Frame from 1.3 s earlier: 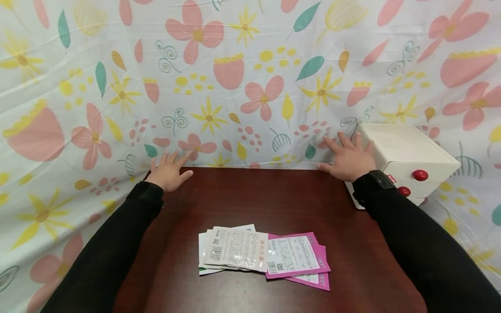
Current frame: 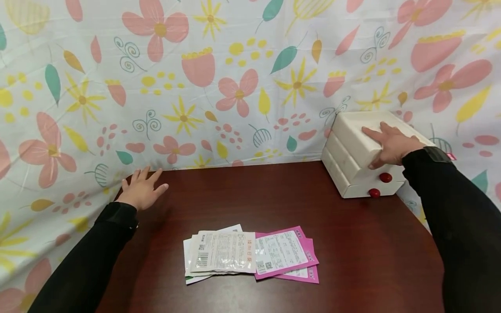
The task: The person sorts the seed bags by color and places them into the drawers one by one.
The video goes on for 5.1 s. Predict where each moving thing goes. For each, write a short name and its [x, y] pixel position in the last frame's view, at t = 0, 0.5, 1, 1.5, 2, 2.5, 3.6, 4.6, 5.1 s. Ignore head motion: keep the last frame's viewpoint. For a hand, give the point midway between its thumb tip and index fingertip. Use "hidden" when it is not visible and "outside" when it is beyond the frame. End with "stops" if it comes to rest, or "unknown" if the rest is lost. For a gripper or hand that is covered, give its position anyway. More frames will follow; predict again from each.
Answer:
cream three-drawer cabinet: [369, 152] [368, 153] [358, 155] [349, 157] [337, 159] [317, 160] [286, 162] [271, 162] [268, 160]
right hand: [372, 146] [366, 148] [355, 151] [343, 153] [328, 155] [307, 157] [270, 158] [252, 158] [249, 156]

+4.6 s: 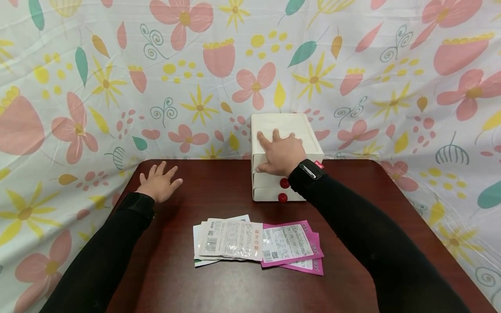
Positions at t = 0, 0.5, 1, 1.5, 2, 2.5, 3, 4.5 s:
right hand: [265, 151] [262, 149] [267, 150] [271, 158] [273, 171] [298, 157] [343, 134] [343, 153]

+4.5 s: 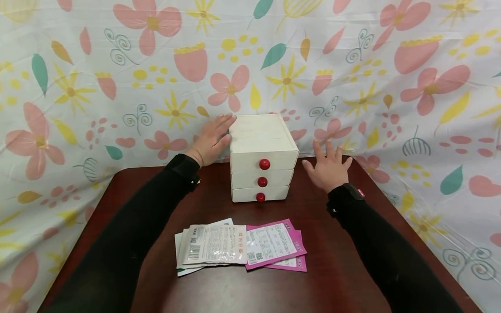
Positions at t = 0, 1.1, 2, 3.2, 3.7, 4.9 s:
cream drawer with red knob: [264, 162] [264, 162] [264, 162] [264, 166] [267, 169] [268, 172]
left hand: [240, 126] [249, 139] stops
right hand: [318, 151] [298, 171] [264, 163] [266, 174] [268, 181] [269, 190]

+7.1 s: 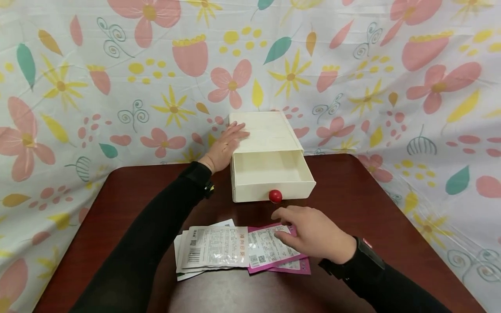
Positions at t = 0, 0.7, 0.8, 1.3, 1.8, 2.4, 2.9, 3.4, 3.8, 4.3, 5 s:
pink flower seed packet: [274, 247] [274, 247] [274, 247] [274, 247] [274, 247] [279, 240] [281, 238] [280, 235] [280, 237] [279, 235] [275, 234]
left hand: [251, 136] [213, 201] [217, 219] [255, 259] [257, 266] [255, 265] [260, 263] [262, 262] [266, 265] [261, 264] [266, 262]
right hand: [283, 228] [315, 236] [316, 237] [320, 240] [306, 246] [301, 246] [300, 247] [298, 248] [277, 249] [301, 243] [289, 248]

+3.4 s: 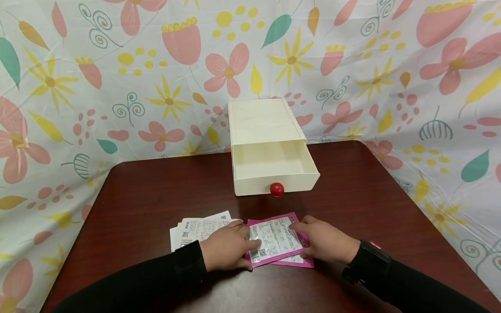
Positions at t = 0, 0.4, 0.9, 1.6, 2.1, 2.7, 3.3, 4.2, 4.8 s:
pink flower seed packet: [276, 239] [276, 242] [277, 241] [271, 240] [268, 240] [263, 248] [259, 260] [259, 242] [250, 228]
left hand: [265, 257] [269, 260] [264, 259] [268, 257] [272, 256] [267, 266] [262, 284] [240, 270] [218, 215]
right hand: [301, 242] [280, 244] [304, 237] [293, 243] [280, 237] [273, 244] [276, 247] [288, 235] [292, 231]

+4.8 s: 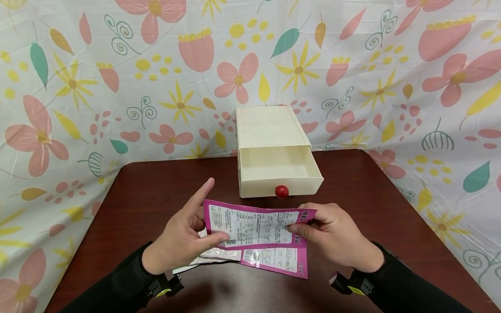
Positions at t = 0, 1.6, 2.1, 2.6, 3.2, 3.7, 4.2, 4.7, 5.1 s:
pink flower seed packet: [257, 226] hidden hidden hidden [277, 185] [271, 171] [269, 167] stops
left hand: [227, 213] [236, 183] [235, 153] [246, 145] [234, 148] unknown

